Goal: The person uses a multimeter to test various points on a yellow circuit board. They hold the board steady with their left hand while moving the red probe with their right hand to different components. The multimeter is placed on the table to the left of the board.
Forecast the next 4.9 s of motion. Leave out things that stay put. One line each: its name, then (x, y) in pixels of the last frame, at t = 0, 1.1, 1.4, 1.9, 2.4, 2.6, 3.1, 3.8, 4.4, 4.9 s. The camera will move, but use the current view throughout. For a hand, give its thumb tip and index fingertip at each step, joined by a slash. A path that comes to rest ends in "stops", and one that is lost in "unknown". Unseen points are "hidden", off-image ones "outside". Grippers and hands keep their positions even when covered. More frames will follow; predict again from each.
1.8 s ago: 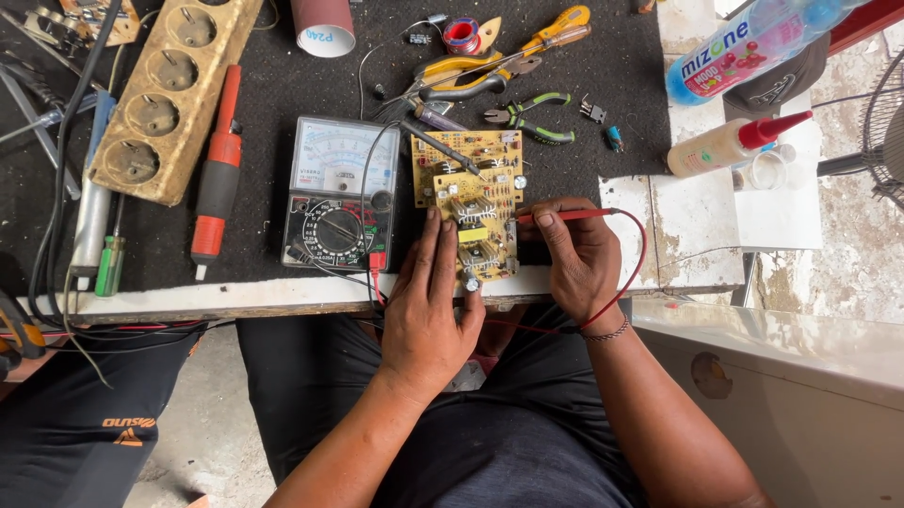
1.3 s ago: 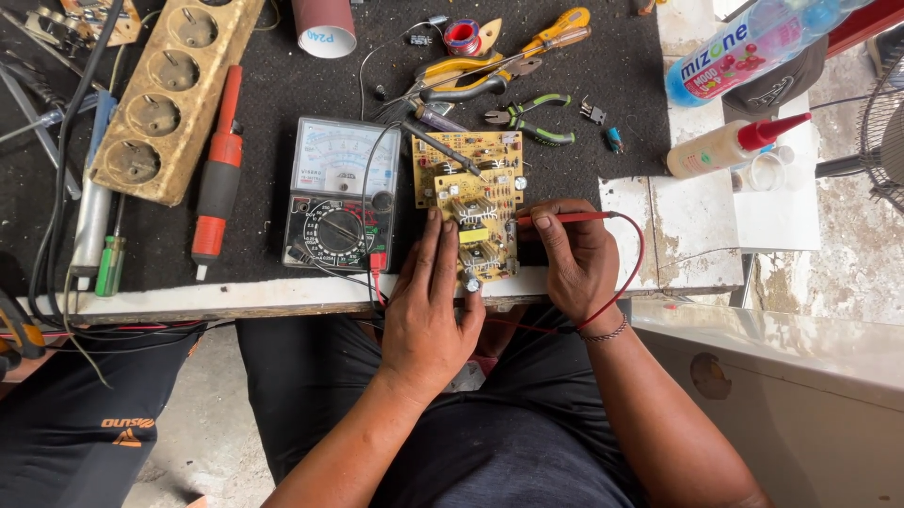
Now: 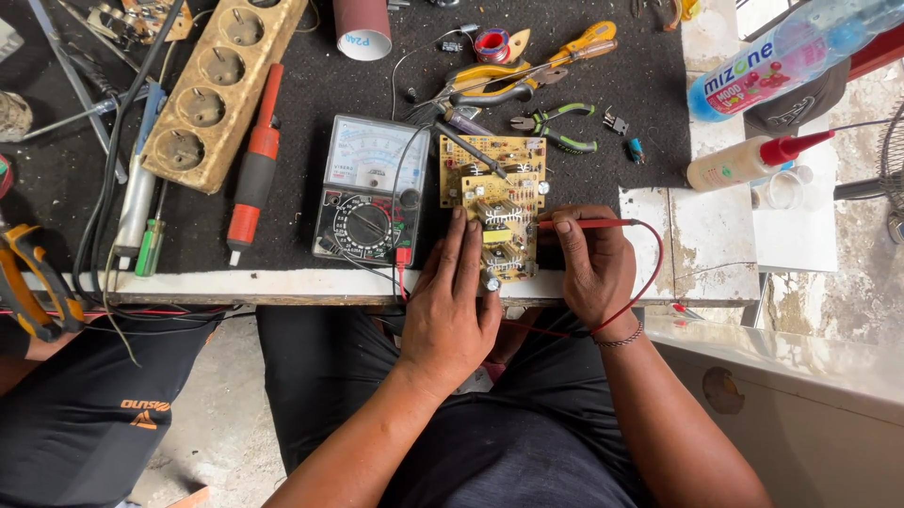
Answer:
right hand: (565, 220)/(558, 220) (567, 219)/(560, 221) (569, 218)/(561, 221) (586, 215)/(574, 217) (580, 218)/(570, 220) (578, 217)/(568, 221) (572, 222)/(566, 227) stops

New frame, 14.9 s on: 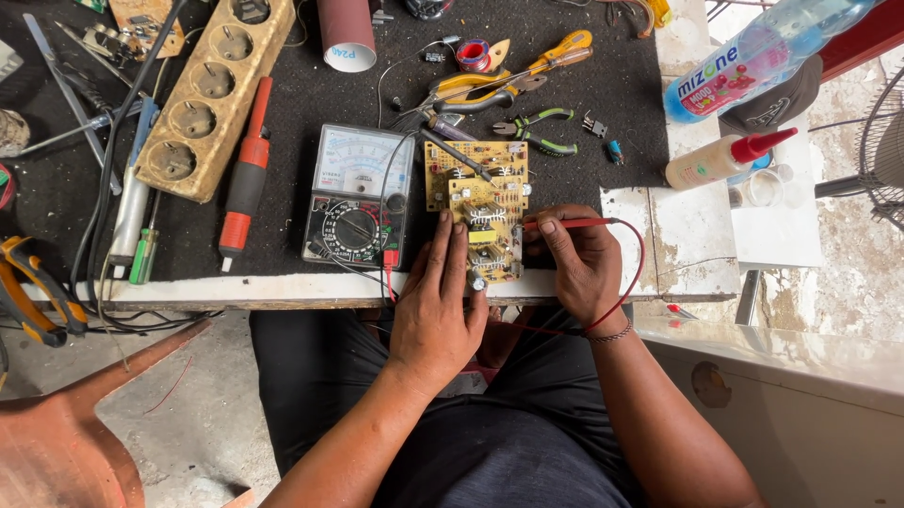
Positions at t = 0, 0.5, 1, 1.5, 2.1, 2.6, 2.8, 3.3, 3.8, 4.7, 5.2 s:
red multimeter probe: (566, 223) (568, 224) (567, 223) (566, 222) (567, 224) (582, 237) (563, 250) (564, 253) (568, 256) (577, 252) (573, 251)
left hand: (478, 284)/(464, 225) (479, 284)/(465, 224) (478, 284)/(464, 223) (476, 287)/(463, 224) (477, 288)/(463, 227) (478, 290)/(462, 227) (477, 288)/(461, 226) (477, 290)/(462, 224) (501, 298)/(463, 220) unknown
right hand: (549, 221)/(545, 222) (549, 221)/(545, 222) (548, 222)/(544, 223) (548, 222)/(544, 223) (548, 221)/(543, 223) (552, 232)/(554, 215) (525, 256)/(536, 233) (522, 260)/(534, 237) (528, 257)/(539, 236) (536, 253)/(550, 235) (533, 252)/(547, 236)

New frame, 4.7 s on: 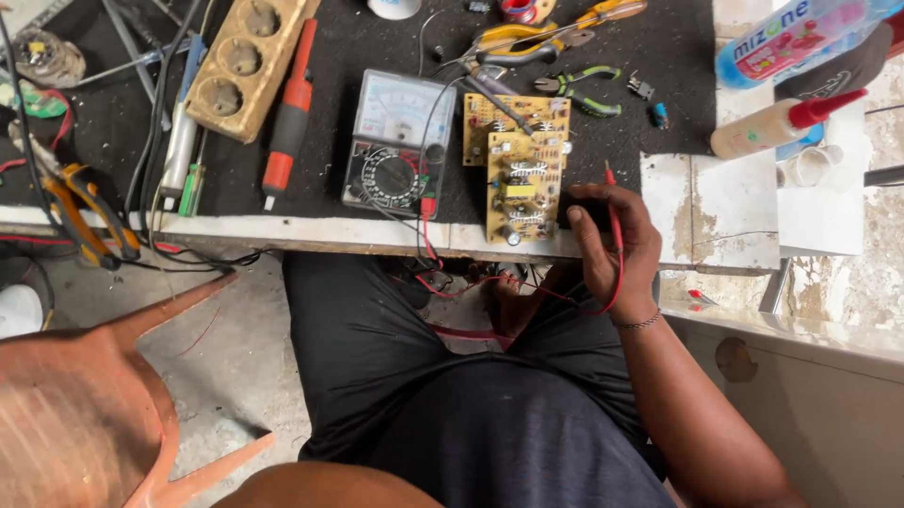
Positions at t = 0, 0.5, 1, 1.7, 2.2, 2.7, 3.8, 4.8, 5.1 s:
right hand: (571, 212)/(587, 194) (568, 211)/(583, 196) (561, 210)/(575, 195) (558, 217)/(571, 201) stops

